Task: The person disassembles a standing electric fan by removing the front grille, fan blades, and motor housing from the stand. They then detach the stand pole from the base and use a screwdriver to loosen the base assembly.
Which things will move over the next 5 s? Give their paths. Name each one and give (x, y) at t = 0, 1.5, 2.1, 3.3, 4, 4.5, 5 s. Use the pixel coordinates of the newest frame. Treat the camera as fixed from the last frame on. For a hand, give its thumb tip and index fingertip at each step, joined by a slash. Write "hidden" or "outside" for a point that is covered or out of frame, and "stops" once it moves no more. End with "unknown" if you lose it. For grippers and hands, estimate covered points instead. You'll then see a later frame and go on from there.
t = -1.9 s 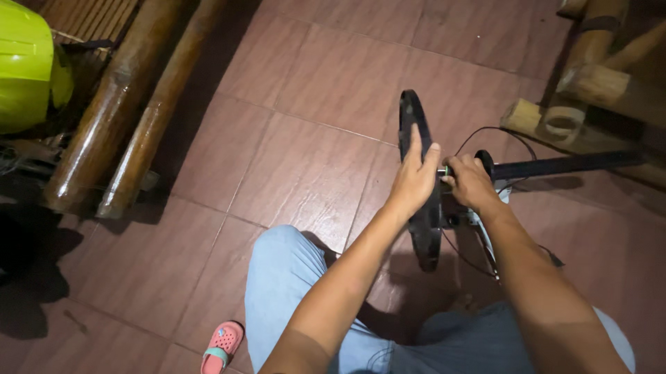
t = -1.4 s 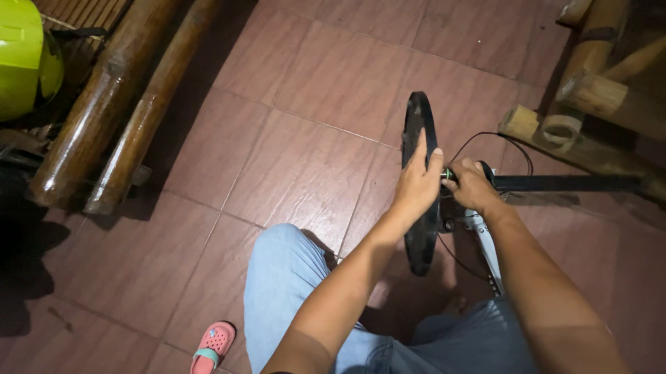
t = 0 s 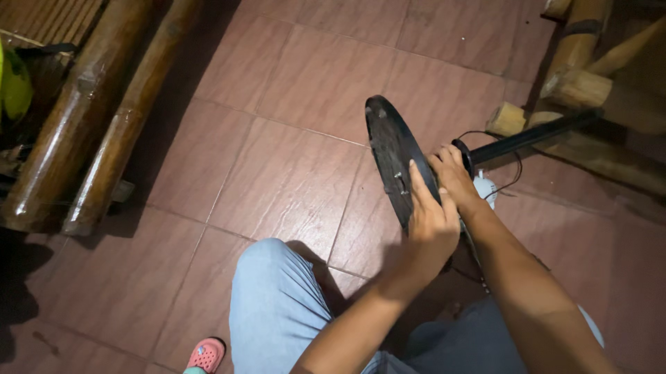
black round fan base with stand pole: (404, 175) (396, 164) (394, 180) (366, 181) (371, 180) (376, 181) (377, 179)
green and black screwdriver: hidden hidden (411, 163) (387, 161) (394, 160) stops
left hand: (445, 191)/(410, 162) (446, 177)/(415, 144) (416, 177)/(403, 150) (354, 181)/(351, 172) (360, 168)/(356, 171) (364, 167)/(361, 173) (364, 168)/(362, 171)
right hand: (432, 175)/(425, 158) (420, 164)/(414, 152) (417, 168)/(409, 153) (395, 166)/(388, 153) (397, 162)/(390, 153) (402, 161)/(394, 152) (403, 159)/(395, 150)

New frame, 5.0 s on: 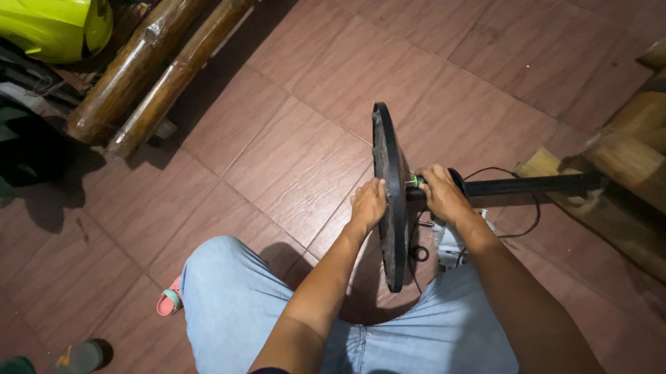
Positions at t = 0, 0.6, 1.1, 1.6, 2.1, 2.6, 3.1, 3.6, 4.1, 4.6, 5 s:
left hand: (382, 182)/(380, 185) (381, 176)/(379, 183) (383, 183)/(379, 182) (382, 181)/(379, 179) (380, 177)/(379, 178) (382, 178)/(381, 181) (383, 178)/(381, 185) (385, 184)/(383, 181) (380, 180)/(380, 181) (380, 186)/(381, 185) (422, 171)/(423, 162)

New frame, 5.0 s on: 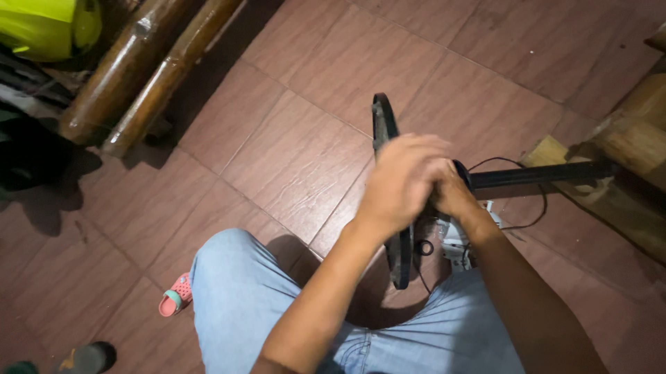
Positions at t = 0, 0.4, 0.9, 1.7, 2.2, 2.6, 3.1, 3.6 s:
black round fan base with stand pole: (393, 191) (390, 195) (394, 193) (394, 192) (396, 191) (398, 192) (389, 202) (390, 207)
green and black screwdriver: hidden hidden hidden (413, 167) (415, 168) (438, 166) (477, 162) (490, 168)
left hand: (424, 166)/(425, 157) (437, 164)/(433, 159) (441, 161)/(437, 154) (364, 163)/(366, 168) (381, 172)/(384, 175) (426, 156)/(427, 149) (440, 157)/(434, 155) (441, 157)/(439, 148)
right hand: (425, 182)/(420, 166) (435, 186)/(424, 168) (418, 162)/(411, 166) (407, 175)/(401, 179) (403, 178)/(403, 179) (411, 165)/(407, 169) (462, 158)/(463, 152) (466, 159)/(467, 153)

